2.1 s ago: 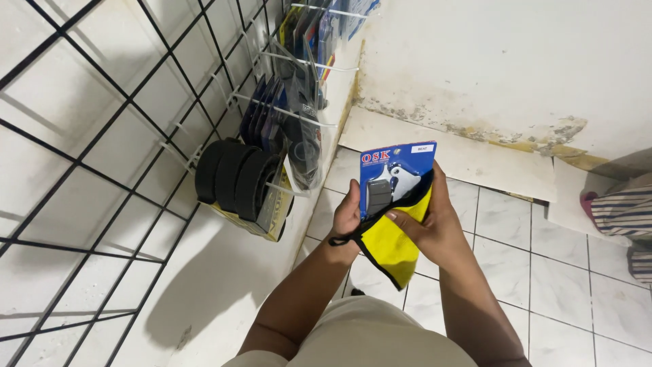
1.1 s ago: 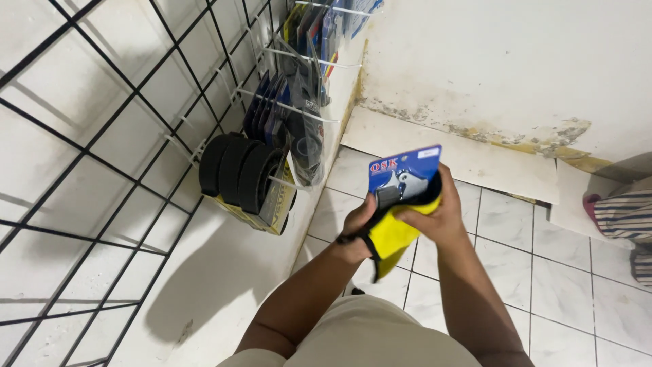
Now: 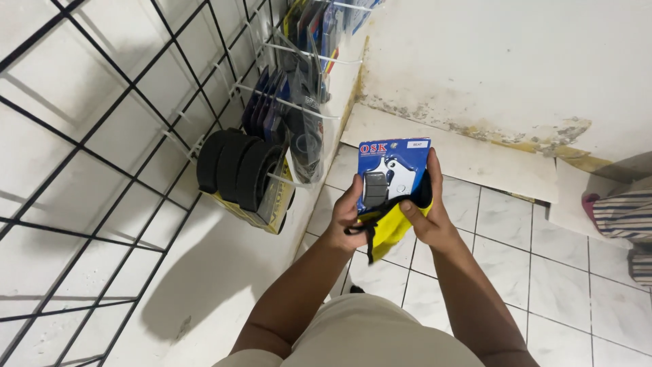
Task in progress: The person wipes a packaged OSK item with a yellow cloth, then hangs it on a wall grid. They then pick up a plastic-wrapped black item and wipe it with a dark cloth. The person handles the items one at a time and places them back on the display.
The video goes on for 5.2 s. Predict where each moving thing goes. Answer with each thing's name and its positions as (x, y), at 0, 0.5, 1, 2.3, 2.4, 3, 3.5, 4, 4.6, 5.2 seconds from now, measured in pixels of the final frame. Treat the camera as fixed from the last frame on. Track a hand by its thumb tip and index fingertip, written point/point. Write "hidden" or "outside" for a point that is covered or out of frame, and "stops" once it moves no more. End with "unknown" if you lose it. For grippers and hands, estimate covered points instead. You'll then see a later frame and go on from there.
blue OSK brake pad package: (392, 178) (395, 178) (405, 187) (411, 195) (410, 197) (385, 179) (388, 183) (390, 180) (399, 192) (408, 200)
yellow cloth with dark backing: (391, 225) (390, 228) (390, 233) (402, 229) (404, 233) (425, 231) (448, 185) (417, 198) (428, 180) (434, 190)
left hand: (359, 177)/(389, 177) (359, 178)/(391, 174) (365, 184)/(399, 178) (372, 200)/(408, 196) (373, 203)/(406, 200) (354, 178)/(385, 171) (349, 178)/(387, 168) (359, 177)/(392, 172) (374, 185)/(410, 185) (389, 201)/(421, 187)
right hand: (406, 199)/(437, 152) (396, 207)/(437, 152) (389, 219)/(446, 167) (406, 215)/(465, 145) (404, 220)/(459, 143) (443, 200)/(448, 212) (500, 185)/(477, 165) (402, 231)/(403, 222) (381, 216)/(398, 176) (383, 246)/(411, 192)

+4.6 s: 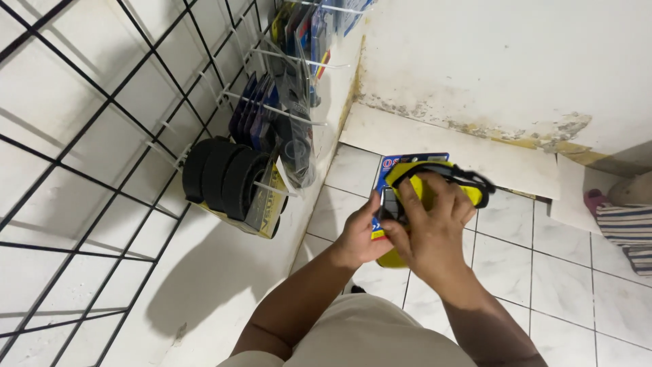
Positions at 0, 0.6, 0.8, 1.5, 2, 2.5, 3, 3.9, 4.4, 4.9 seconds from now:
blue OSK brake pad package: (399, 197) (408, 206) (407, 206) (402, 205) (402, 211) (401, 212) (395, 202) (397, 200) (400, 195) (404, 197)
yellow cloth with dark backing: (428, 186) (434, 195) (432, 195) (427, 190) (429, 188) (433, 187) (420, 199) (419, 206) (421, 207) (418, 212)
left hand: (373, 190)/(411, 190) (388, 206)/(421, 192) (387, 205)/(418, 190) (378, 198)/(422, 190) (383, 208)/(411, 192) (381, 210)/(408, 196) (370, 200)/(397, 183) (368, 198)/(400, 176) (367, 192)/(402, 178) (375, 194)/(410, 182)
right hand: (380, 221)/(398, 181) (383, 252)/(412, 197) (382, 252)/(408, 196) (385, 237)/(396, 194) (385, 224)/(394, 183) (389, 216)/(399, 177) (415, 207)/(414, 177) (418, 202)/(425, 188) (421, 203)/(424, 198) (416, 206)/(414, 196)

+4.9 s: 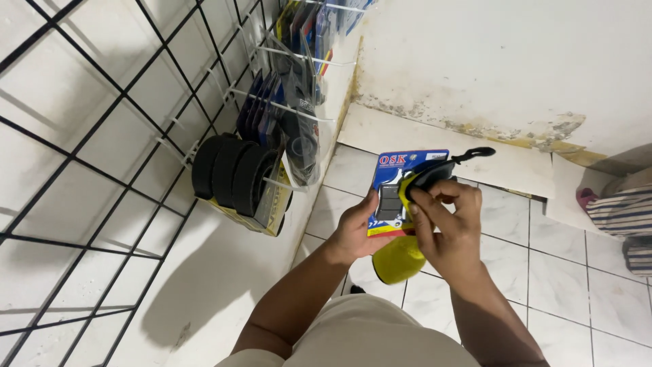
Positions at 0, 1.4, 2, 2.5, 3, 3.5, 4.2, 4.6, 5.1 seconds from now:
blue OSK brake pad package: (401, 194) (402, 179) (404, 175) (400, 177) (389, 172) (393, 182) (396, 193) (387, 192) (403, 175)
yellow cloth with dark backing: (416, 209) (411, 218) (402, 215) (395, 224) (398, 221) (399, 221) (399, 226) (401, 224) (387, 237)
left hand: (373, 192)/(407, 179) (366, 178)/(403, 174) (359, 174)/(406, 174) (353, 169)/(398, 176) (350, 172)/(384, 162) (354, 189)/(382, 176) (366, 204)/(396, 195) (374, 207)/(403, 200) (367, 198)/(403, 189)
right hand: (413, 203)/(412, 193) (404, 228)/(397, 221) (386, 236)/(376, 228) (389, 231)/(380, 216) (397, 228)/(392, 212) (402, 218)/(429, 171) (401, 204)/(407, 169) (394, 207)/(397, 169) (382, 217)/(386, 177)

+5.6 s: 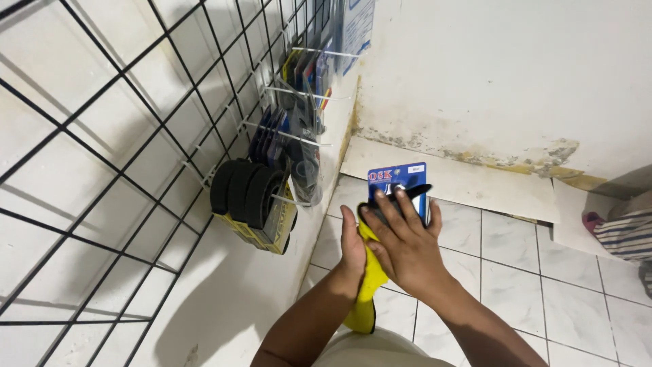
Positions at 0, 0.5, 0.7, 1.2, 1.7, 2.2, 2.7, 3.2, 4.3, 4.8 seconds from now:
blue OSK brake pad package: (397, 194) (375, 195) (374, 190) (391, 176) (413, 113) (421, 53) outside outside outside outside
yellow cloth with dark backing: (371, 260) (388, 261) (397, 254) (411, 230) (407, 177) (422, 116) (449, 23) outside outside outside
left hand: (344, 211)/(388, 196) (364, 212)/(378, 194) (361, 208)/(374, 188) (385, 197)/(392, 174) (398, 133)/(390, 112) (421, 89)/(399, 53) (449, 4)/outside outside outside outside
right hand: (367, 243)/(361, 211) (408, 227)/(400, 206) (424, 229)/(422, 216) (408, 204)/(405, 196) (419, 146)/(417, 134) (426, 85)/(421, 80) outside outside outside outside

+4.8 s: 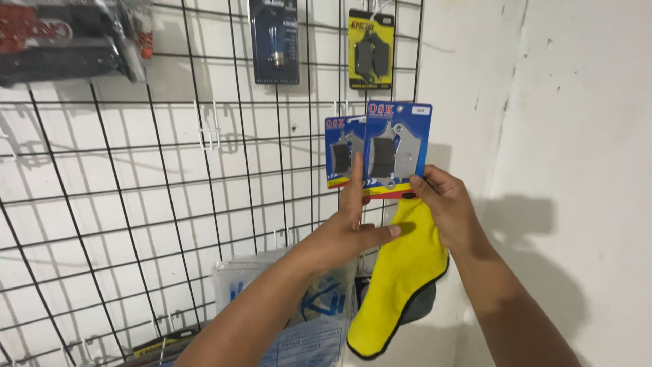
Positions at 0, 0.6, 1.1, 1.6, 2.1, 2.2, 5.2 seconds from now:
blue OSK brake pad package: (395, 150) (386, 153) (377, 164) (365, 174) (363, 173) (362, 173) hidden
yellow cloth with dark backing: (402, 273) (399, 272) (398, 270) (392, 271) (392, 269) (393, 268) outside
left hand: (403, 225)/(358, 148) (391, 226)/(352, 155) (357, 207)/(349, 163) (344, 210)/(339, 178) stops
right hand: (410, 175)/(405, 178) (402, 175)/(396, 177) (397, 186)/(391, 187) (381, 190)/(375, 190) (376, 191)/(372, 193) (376, 190)/(373, 193) outside

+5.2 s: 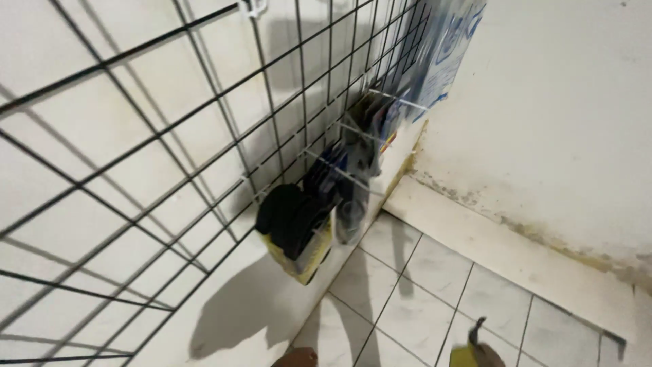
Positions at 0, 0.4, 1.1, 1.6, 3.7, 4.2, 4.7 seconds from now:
yellow cloth with dark backing: (467, 354) (368, 350) (334, 348) outside hidden hidden outside
plastic-wrapped black handlebar grips: (352, 204) (352, 204) (352, 204) (341, 336) outside outside outside
right hand: (468, 343)/(466, 337) (370, 301)/(365, 295) (347, 283)/(325, 304) (355, 357)/(339, 357) unknown

